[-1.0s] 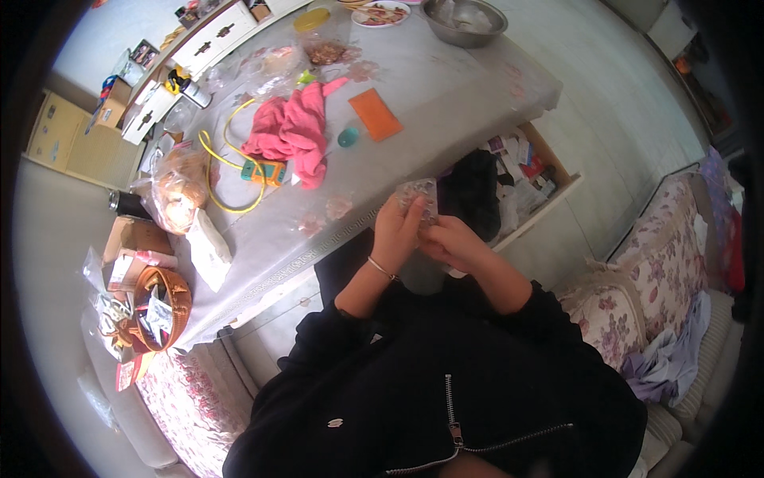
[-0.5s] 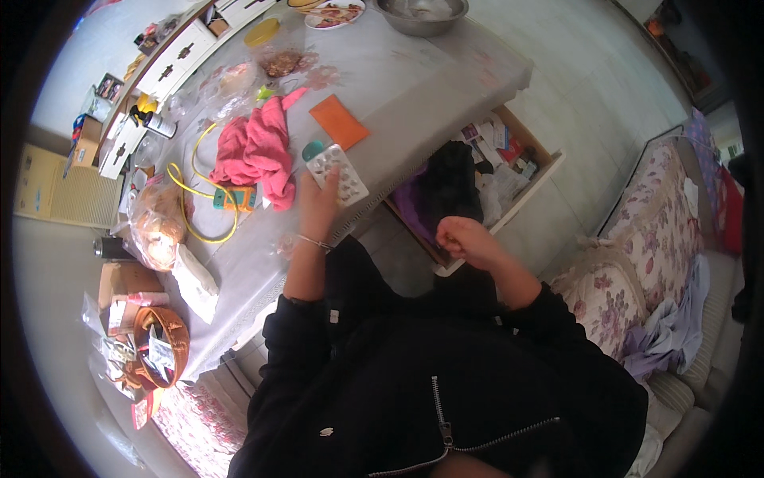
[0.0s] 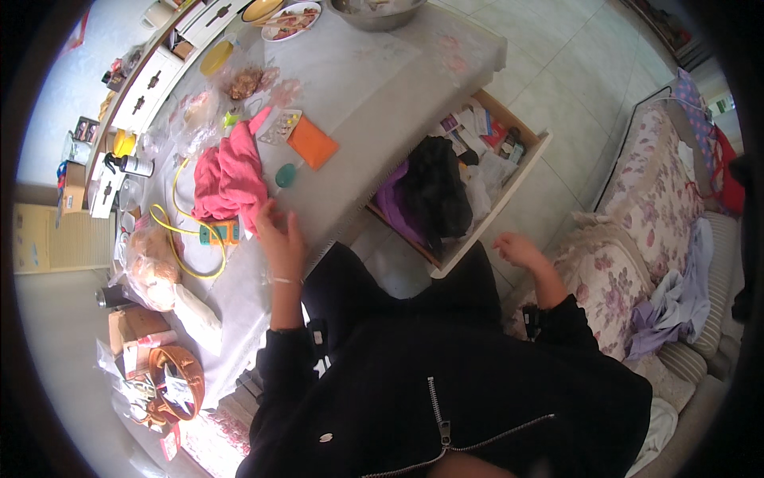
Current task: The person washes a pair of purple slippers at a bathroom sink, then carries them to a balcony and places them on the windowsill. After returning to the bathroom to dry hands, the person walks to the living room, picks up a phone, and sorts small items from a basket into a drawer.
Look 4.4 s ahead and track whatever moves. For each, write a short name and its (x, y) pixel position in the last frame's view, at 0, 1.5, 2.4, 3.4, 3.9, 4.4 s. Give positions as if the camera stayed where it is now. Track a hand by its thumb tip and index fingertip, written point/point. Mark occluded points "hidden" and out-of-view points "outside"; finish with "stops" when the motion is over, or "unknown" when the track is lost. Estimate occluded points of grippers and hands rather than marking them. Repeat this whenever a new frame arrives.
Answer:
left hand: (292, 213)/(272, 200) (316, 219)/(294, 204) (325, 247)/(316, 223) (516, 105)/(411, 126) (449, 25)/(394, 60) outside
right hand: (494, 239)/(493, 248) (453, 181)/(450, 176) (528, 129)/(424, 159) unknown

